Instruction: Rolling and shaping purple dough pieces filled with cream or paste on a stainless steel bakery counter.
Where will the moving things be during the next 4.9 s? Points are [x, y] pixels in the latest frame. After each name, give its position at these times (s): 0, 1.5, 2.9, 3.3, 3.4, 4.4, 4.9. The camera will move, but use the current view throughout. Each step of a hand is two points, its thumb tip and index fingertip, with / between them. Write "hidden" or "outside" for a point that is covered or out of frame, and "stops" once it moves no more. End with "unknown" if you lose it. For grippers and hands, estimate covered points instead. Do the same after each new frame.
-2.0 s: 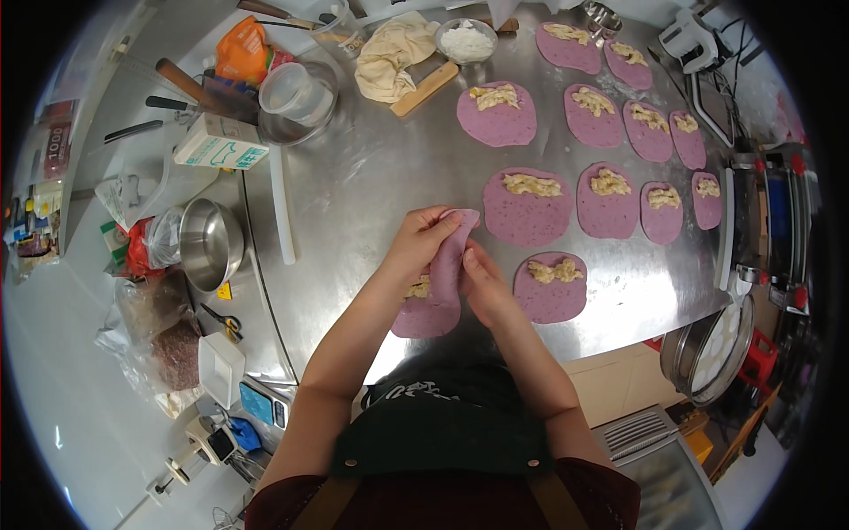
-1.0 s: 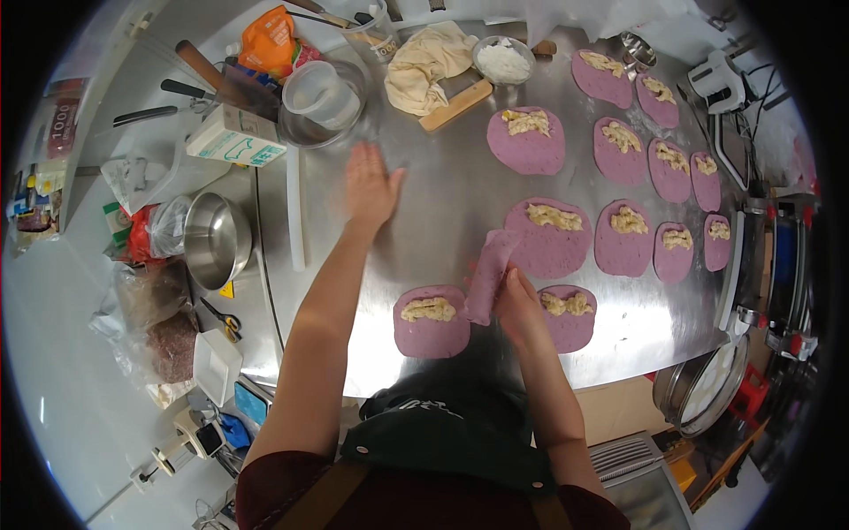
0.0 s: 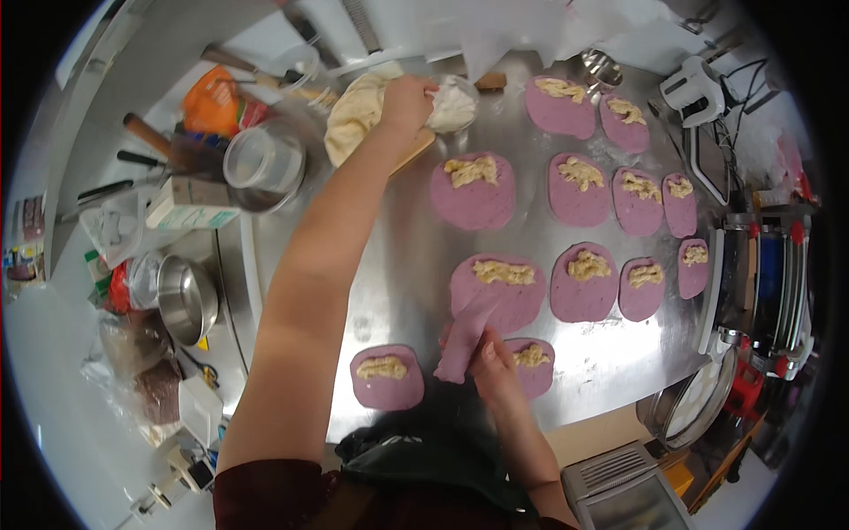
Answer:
rolled purple dough: [464, 338] [378, 287] [381, 300] [391, 271] [392, 268] [395, 278] [401, 283]
left hand: [431, 98]/[437, 90] [355, 245]/[370, 236] [342, 240]/[347, 237] [353, 282]/[365, 290] [362, 291]/[368, 300] [371, 291]/[371, 269] [392, 298]/[384, 274]
right hand: [488, 344]/[466, 316] [410, 266]/[384, 257] [399, 285]/[381, 278] [432, 253]/[394, 243] [433, 251]/[396, 239] [442, 267]/[400, 246] [443, 268]/[393, 251]

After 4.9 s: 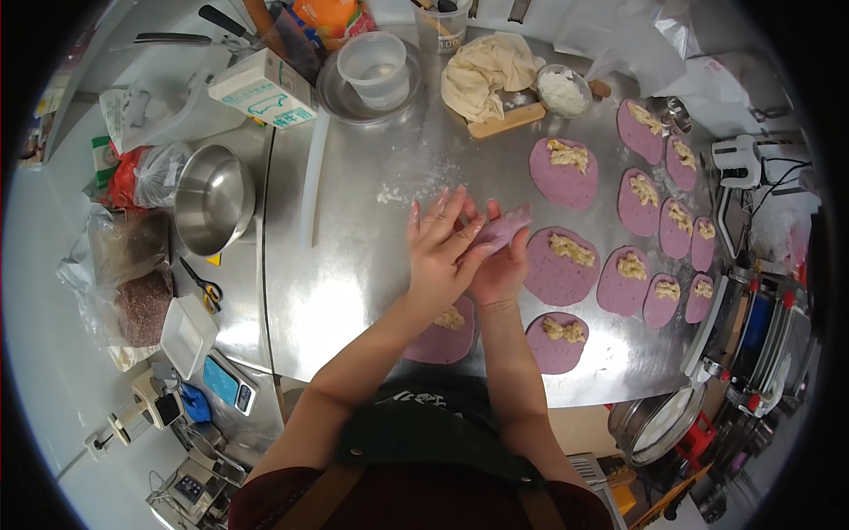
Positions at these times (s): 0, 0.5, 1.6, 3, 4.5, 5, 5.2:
rolled purple dough: [494, 233] [489, 225] [457, 238] [442, 210] [499, 223] [504, 223] [506, 221]
left hand: [482, 245]/[482, 219] [476, 228]/[477, 210] [463, 194]/[475, 191] [425, 182]/[455, 194] [450, 204]/[456, 190] [463, 203]/[471, 188] [446, 194]/[459, 186]
right hand: [533, 230]/[491, 201] [521, 229]/[472, 204] [479, 229]/[449, 224] [493, 219]/[475, 205] [527, 221]/[516, 204] [535, 222]/[525, 203] [538, 222]/[527, 203]

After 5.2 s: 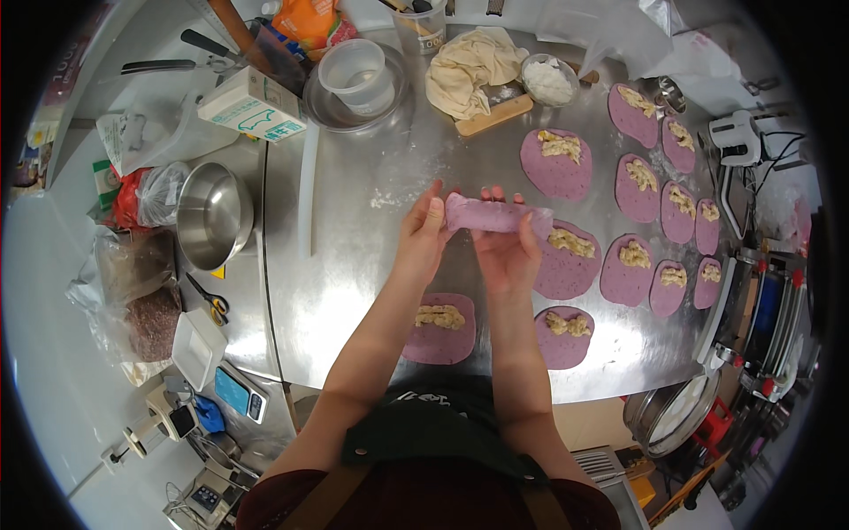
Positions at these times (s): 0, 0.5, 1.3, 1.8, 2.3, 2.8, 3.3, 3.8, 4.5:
rolled purple dough: [496, 217] [495, 218] [471, 223] [408, 170] [397, 166] stops
left hand: [436, 194]/[450, 185] [439, 203]/[448, 198] [449, 233]/[447, 208] [398, 190]/[387, 173] [364, 205]/[353, 192] [402, 292]/[401, 282] [396, 283]/[397, 274] [456, 221]/[455, 212] [516, 127]/[525, 119]
right hand: [531, 216]/[519, 198] [527, 215]/[517, 198] [495, 217]/[482, 199] [430, 147]/[431, 145] [483, 172]/[482, 166] [483, 309]/[488, 297] [482, 291]/[484, 278] [568, 222]/[567, 213] [576, 134]/[570, 123]

